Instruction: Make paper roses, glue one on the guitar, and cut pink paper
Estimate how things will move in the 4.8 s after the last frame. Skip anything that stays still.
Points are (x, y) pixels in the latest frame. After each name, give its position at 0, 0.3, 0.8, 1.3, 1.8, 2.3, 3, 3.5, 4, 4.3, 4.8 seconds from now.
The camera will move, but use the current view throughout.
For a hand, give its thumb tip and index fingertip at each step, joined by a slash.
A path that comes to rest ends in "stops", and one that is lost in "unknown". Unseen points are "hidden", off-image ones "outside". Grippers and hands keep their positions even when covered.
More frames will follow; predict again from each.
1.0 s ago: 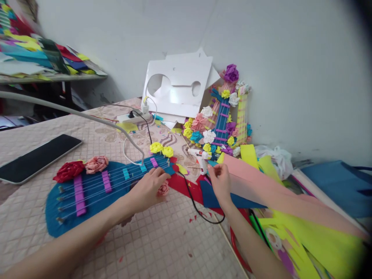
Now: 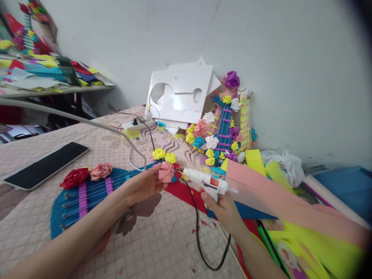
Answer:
pink paper rose: (166, 172) (166, 173) (166, 173) (166, 174) (166, 173) (168, 177) (176, 185) (178, 193) (178, 196) (177, 200) (181, 167)
white hot glue gun: (205, 183) (197, 184) (197, 187) (198, 188) (201, 186) (196, 151) stops
left hand: (162, 166)/(169, 167) (162, 166)/(170, 167) (162, 166)/(171, 167) (162, 166)/(169, 167) (163, 167)/(171, 167) (167, 171)/(171, 171) (176, 185)/(177, 174) (178, 202)/(187, 173) (180, 206)/(186, 174) (180, 211)/(189, 178) (163, 185)/(169, 168)
right hand: (202, 192)/(198, 190) (194, 194)/(188, 184) (194, 198)/(189, 183) (195, 199)/(190, 187) (200, 195)/(196, 187) (196, 158)/(196, 154) (198, 176)/(197, 165) (183, 212)/(178, 190) (182, 210)/(179, 192) (179, 213)/(178, 195) (184, 172)/(185, 163)

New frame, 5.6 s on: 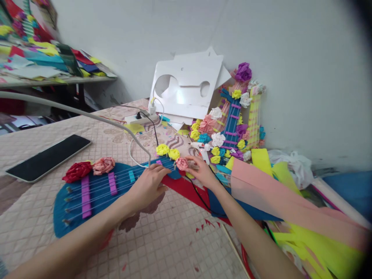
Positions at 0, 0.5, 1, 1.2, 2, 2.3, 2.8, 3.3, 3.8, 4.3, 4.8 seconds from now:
pink paper rose: (182, 164) (183, 164) (180, 166) (180, 166) (179, 167) (180, 166) (179, 167) (182, 167) (183, 164) (188, 171) (193, 174)
blue craft guitar with red rose: (105, 189) (105, 190) (104, 190) (104, 190) (104, 190) (104, 190) (104, 190) (105, 191) (103, 185) (131, 172) (111, 182)
left hand: (166, 185)/(173, 174) (168, 186)/(173, 177) (170, 187)/(173, 178) (169, 187)/(173, 178) (167, 190)/(175, 188) (168, 190)/(175, 189) (167, 190)/(175, 190) (164, 178)/(169, 169) (159, 173)/(160, 155) (160, 180)/(167, 151) (165, 179)/(169, 156)
right hand: (186, 169)/(184, 159) (186, 168)/(187, 160) (180, 169)/(180, 162) (180, 171)/(182, 161) (179, 175)/(178, 166) (180, 176)/(180, 166) (181, 176)/(179, 167) (203, 223)/(198, 210) (214, 258)/(209, 248) (212, 268)/(207, 257) (212, 269)/(205, 261)

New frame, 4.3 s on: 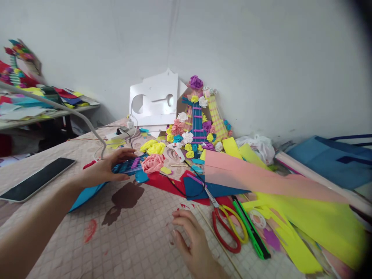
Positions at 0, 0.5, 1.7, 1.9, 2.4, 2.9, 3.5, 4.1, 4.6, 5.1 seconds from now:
pink paper rose: (153, 164) (165, 168) (158, 156) stops
blue craft guitar with red rose: (108, 174) (92, 187) (100, 186) stops
left hand: (129, 174)/(135, 151) (140, 177)/(143, 158) (154, 177)/(161, 173) (156, 167)/(162, 164) (153, 171)/(161, 167) (160, 188)/(164, 189) (172, 184)/(173, 180) (182, 201)/(184, 202) (181, 209)/(182, 211) (182, 211)/(186, 209)
right hand: (179, 236)/(171, 225) (179, 236)/(170, 228) (185, 225)/(182, 236) (183, 231)/(180, 239) (183, 231)/(180, 236) (187, 227)/(189, 240) (189, 234)/(183, 231) (227, 212)/(224, 214) (251, 193)/(245, 183) (241, 193)/(239, 184)

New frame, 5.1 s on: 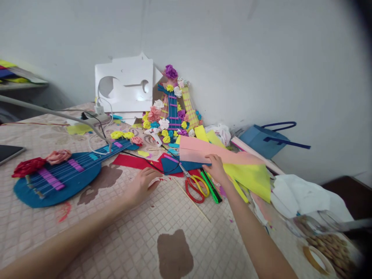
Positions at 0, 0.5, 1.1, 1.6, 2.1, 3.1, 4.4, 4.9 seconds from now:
large pink paper sheet: (212, 153) (213, 154) (212, 154) (211, 153) (211, 148) (210, 140) (158, 227) (159, 232)
left hand: (160, 180)/(163, 178) (189, 180)/(188, 181) (163, 180)/(157, 185) (153, 174)/(155, 175) (145, 172)/(148, 171) (154, 172)/(158, 168) (104, 188)/(105, 187) (117, 206)/(122, 191)
right hand: (206, 165)/(204, 158) (191, 176)/(190, 165) (212, 155)/(212, 157) (204, 156)/(204, 156) unknown

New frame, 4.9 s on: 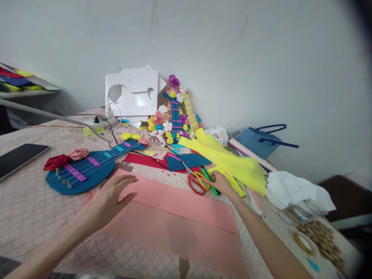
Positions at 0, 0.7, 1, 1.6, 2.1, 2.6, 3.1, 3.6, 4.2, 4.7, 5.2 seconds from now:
red and yellow scissors: (193, 174) (193, 174) (193, 174) (192, 175) (204, 180) (211, 190) (211, 189) (217, 186) stops
green utility knife: (209, 181) (210, 172) (206, 169) stops
left hand: (134, 193)/(137, 181) (141, 204)/(147, 199) (137, 203)/(144, 197) (118, 181)/(121, 174) (133, 183)/(135, 176) (157, 178)/(160, 177) (186, 181)/(185, 183) (181, 179)/(183, 179) (149, 200)/(154, 200) (144, 200)/(152, 204) (153, 179)/(157, 180)
right hand: (207, 181)/(211, 180) (209, 172)/(212, 173) (207, 167)/(208, 168) (196, 183)/(198, 176) (210, 188)/(212, 181) (212, 199)/(217, 192) (212, 198)/(216, 191) (221, 194)/(223, 187) (212, 226)/(206, 216) (211, 223)/(206, 223) (216, 201)/(215, 205)

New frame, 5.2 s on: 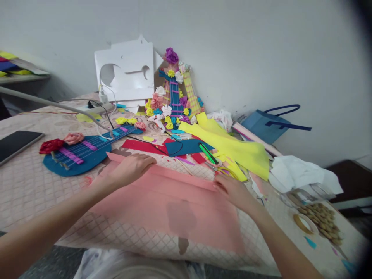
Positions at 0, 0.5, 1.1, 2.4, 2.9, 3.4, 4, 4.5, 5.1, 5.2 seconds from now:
large pink paper sheet: (167, 201) (168, 195) (167, 196) (161, 197) (165, 190) (165, 180) stops
red and yellow scissors: (218, 170) (218, 170) (218, 170) (218, 170) (218, 170) (218, 170) (218, 170) (228, 175) (227, 171) (227, 171)
left hand: (150, 164)/(154, 166) (154, 178)/(158, 175) (150, 220)/(150, 230) (116, 230)/(142, 221) unknown
right hand: (216, 185)/(215, 188) (212, 170)/(211, 171) (209, 176)/(208, 177) (213, 197)/(208, 191) (234, 254)/(222, 220) (230, 204)/(227, 203) (232, 193)/(231, 187) (227, 179)/(228, 176) stops

